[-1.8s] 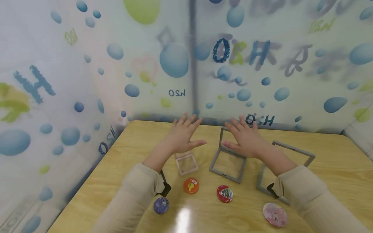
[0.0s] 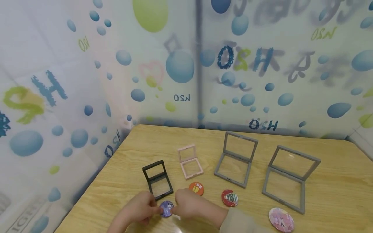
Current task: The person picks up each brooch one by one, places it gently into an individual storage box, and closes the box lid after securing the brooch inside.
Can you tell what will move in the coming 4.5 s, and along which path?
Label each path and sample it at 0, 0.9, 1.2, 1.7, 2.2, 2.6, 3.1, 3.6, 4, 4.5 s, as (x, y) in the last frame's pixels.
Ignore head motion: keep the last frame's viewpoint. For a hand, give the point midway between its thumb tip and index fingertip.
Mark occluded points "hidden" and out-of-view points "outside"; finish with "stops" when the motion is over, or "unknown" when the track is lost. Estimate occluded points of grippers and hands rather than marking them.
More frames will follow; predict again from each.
purple round brooch: (167, 209) (166, 209) (165, 209) (163, 198) (160, 182) (159, 185) stops
left hand: (157, 212) (157, 214) (158, 214) (156, 202) (152, 186) (151, 187) (151, 188) (151, 188) (143, 181) (140, 164)
right hand: (173, 213) (173, 211) (172, 211) (166, 203) (161, 188) (160, 189) (162, 191) (163, 191) (166, 190) (168, 196)

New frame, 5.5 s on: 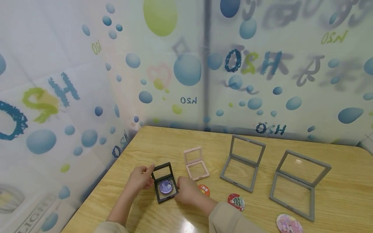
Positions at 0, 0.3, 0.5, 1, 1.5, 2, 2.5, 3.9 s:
left hand: (150, 171) (150, 172) (150, 173) (153, 179) (154, 183) (156, 190) (157, 192) (158, 195)

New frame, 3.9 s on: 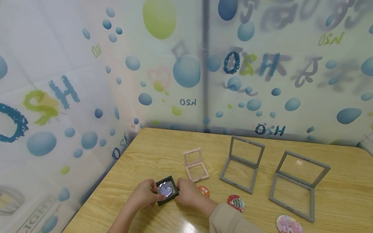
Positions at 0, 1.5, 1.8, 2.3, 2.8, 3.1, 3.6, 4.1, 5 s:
orange round brooch: (203, 192) (201, 194) (201, 194) (202, 193) (200, 186) (199, 180) (197, 171) stops
left hand: (157, 197) (192, 198) (193, 198) (192, 195) (190, 188) (188, 181) (188, 171) stops
right hand: (175, 196) (205, 195) (206, 195) (205, 191) (202, 184) (200, 179) (199, 171) stops

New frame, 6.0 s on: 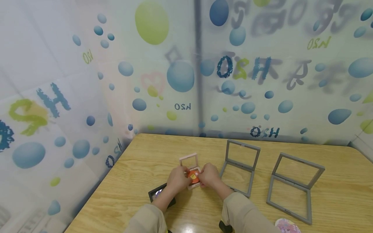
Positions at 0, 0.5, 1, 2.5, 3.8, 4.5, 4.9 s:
small pink storage box: (191, 170) (191, 170) (191, 170) (192, 175) stops
left hand: (187, 177) (187, 177) (184, 177) (180, 164) (185, 178) (188, 181) (188, 176)

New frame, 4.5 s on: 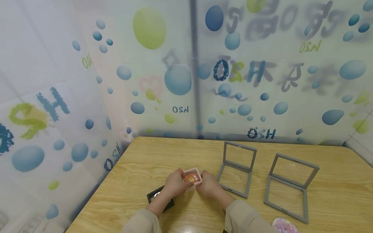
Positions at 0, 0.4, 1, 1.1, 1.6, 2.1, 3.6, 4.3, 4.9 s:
red Christmas tree brooch: hidden hidden hidden hidden hidden hidden (231, 209) (230, 208) (231, 201)
left hand: (186, 182) (186, 178) (186, 180) (186, 180) (186, 180) (186, 180) (220, 207) (222, 209) (222, 200)
right hand: (196, 185) (196, 185) (196, 185) (196, 185) (197, 185) (198, 187) (234, 212) (233, 211) (234, 203)

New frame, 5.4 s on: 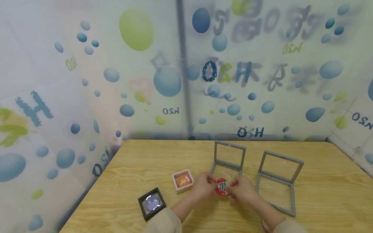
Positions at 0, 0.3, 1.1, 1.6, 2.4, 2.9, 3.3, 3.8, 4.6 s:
red Christmas tree brooch: (222, 186) (222, 180) (224, 175) stops
left hand: (214, 185) (215, 177) (215, 172) (217, 174) (217, 175) (214, 173) (209, 156) (211, 145) (214, 148)
right hand: (224, 190) (224, 183) (226, 178) (226, 179) (227, 179) (230, 183) (227, 191) (230, 190) (231, 189)

